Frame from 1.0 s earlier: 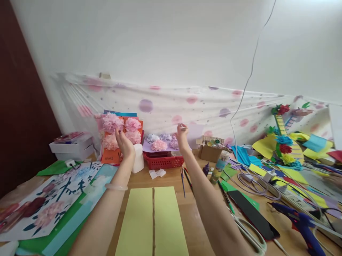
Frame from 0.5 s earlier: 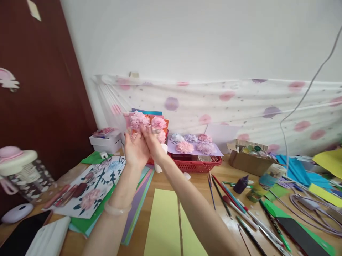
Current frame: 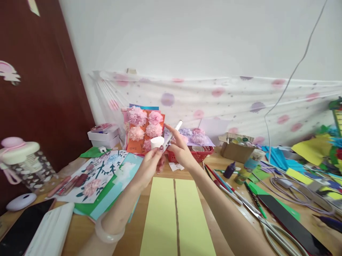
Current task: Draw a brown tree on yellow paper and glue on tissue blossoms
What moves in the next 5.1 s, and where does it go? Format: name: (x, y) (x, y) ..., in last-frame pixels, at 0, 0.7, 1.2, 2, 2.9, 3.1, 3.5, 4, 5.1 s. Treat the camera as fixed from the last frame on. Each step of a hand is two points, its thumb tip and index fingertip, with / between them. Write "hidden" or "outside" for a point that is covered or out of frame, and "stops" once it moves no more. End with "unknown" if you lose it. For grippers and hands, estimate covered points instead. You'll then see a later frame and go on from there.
white marker with brown tip: (171, 136) (202, 152) (199, 168) (193, 191) (192, 191) (193, 191) (192, 190) (191, 191) (195, 188)
white marker cap: (162, 148) (193, 164) (168, 165) (170, 175) stops
left hand: (165, 146)/(165, 153) (193, 162)/(193, 174) (170, 170)/(168, 174) (169, 180)/(169, 180) stops
right hand: (167, 146)/(167, 124) (193, 143)/(198, 153) unknown

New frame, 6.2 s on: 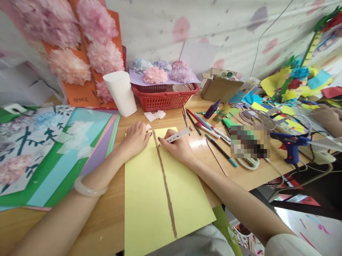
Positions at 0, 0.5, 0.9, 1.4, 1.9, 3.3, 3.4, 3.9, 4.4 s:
white marker with brown tip: (176, 137) (186, 128) (188, 127) (179, 137) (179, 136) (194, 126) (199, 130) (196, 133) (202, 143)
white marker cap: (148, 127) (148, 127) (148, 128) (148, 127) (148, 127) (149, 128) (149, 128) (150, 120) (142, 139)
left hand: (148, 133)/(147, 132) (147, 133)/(146, 132) (148, 133)/(146, 132) (148, 133)/(147, 132) (148, 133)/(146, 132) (148, 133)/(148, 133) (147, 133)/(148, 133) (151, 129)/(152, 128) (142, 144)/(140, 141)
right hand: (163, 136)/(171, 142) (167, 132)/(175, 138) (171, 128)/(175, 132) (161, 138)/(169, 144) (164, 137)/(172, 142) (176, 126)/(184, 134) (181, 123)/(188, 132) (174, 134)/(178, 138) (177, 143)/(187, 153)

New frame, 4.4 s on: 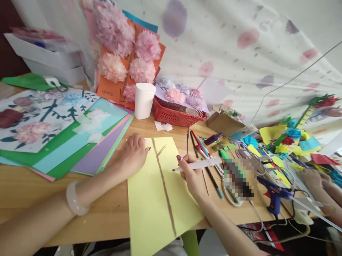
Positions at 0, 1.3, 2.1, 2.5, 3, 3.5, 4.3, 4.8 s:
white marker with brown tip: (199, 164) (193, 190) (199, 183) (200, 184) (193, 198) (195, 191) (201, 180) (199, 181)
white marker cap: (146, 143) (161, 151) stops
left hand: (145, 147)/(144, 144) (157, 153)/(161, 153) (161, 161)/(163, 147) (161, 161)/(164, 148) (161, 161)/(163, 148) stops
right hand: (178, 157)/(183, 168) (168, 182)/(177, 193) (174, 174)/(183, 184) (175, 174)/(182, 184) (167, 186)/(177, 198) (168, 185)/(177, 196) (177, 172)/(184, 183) (175, 175)/(181, 185)

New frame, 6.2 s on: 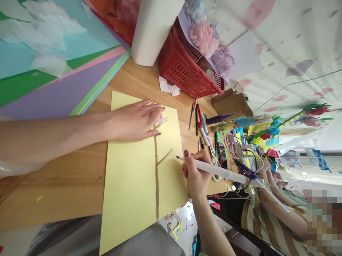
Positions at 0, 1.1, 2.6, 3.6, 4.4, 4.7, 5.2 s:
white marker with brown tip: (211, 169) (205, 157) (219, 160) (168, 115) (176, 128) (174, 128) (170, 120)
white marker cap: (160, 120) (160, 120) (147, 107) (140, 100) stops
left hand: (160, 131)/(164, 111) (160, 131)/(164, 111) (150, 120)/(151, 98) (138, 112)/(145, 101) (137, 114)/(146, 102) stops
right hand: (186, 151)/(191, 163) (182, 144)/(188, 155) (186, 155)/(193, 152) (141, 116)/(153, 123) (150, 139)/(163, 138) (149, 141)/(165, 139) (145, 130)/(158, 131)

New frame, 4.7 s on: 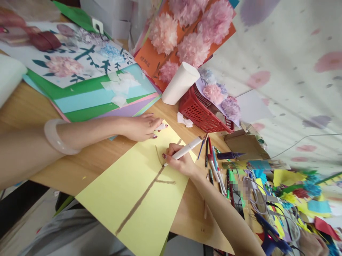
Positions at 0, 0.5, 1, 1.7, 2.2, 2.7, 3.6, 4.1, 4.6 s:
white marker with brown tip: (183, 151) (181, 145) (178, 135) (180, 138) (185, 148) (182, 145) (180, 139) (180, 137) (181, 143)
left hand: (157, 136)/(165, 129) (156, 136)/(164, 130) (155, 134)/(158, 134) (156, 135)/(160, 132) stops
right hand: (161, 158)/(174, 160) (160, 148)/(169, 152) (157, 138)/(166, 143) (159, 140)/(168, 144) (163, 151)/(173, 155) (161, 147)/(171, 151) (158, 138)/(166, 143) (159, 138)/(168, 143) (160, 148)/(171, 151)

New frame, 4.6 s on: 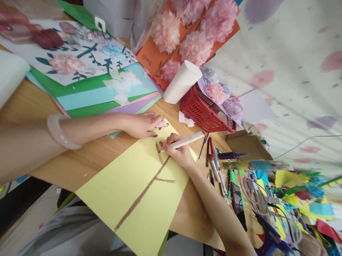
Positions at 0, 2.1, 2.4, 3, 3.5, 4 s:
white marker with brown tip: (183, 142) (193, 143) (188, 147) (208, 143) (199, 137) (210, 146)
white marker cap: hidden hidden (166, 110) (163, 116) (163, 122) (161, 118)
yellow paper with brown tree drawing: (156, 176) (156, 176) (156, 176) (156, 176) (157, 175) (174, 162)
right hand: (161, 147)/(173, 150) (176, 142)/(181, 147) (168, 150)/(177, 154) (193, 135)/(191, 142) (184, 124)/(185, 137) (192, 135)/(194, 149)

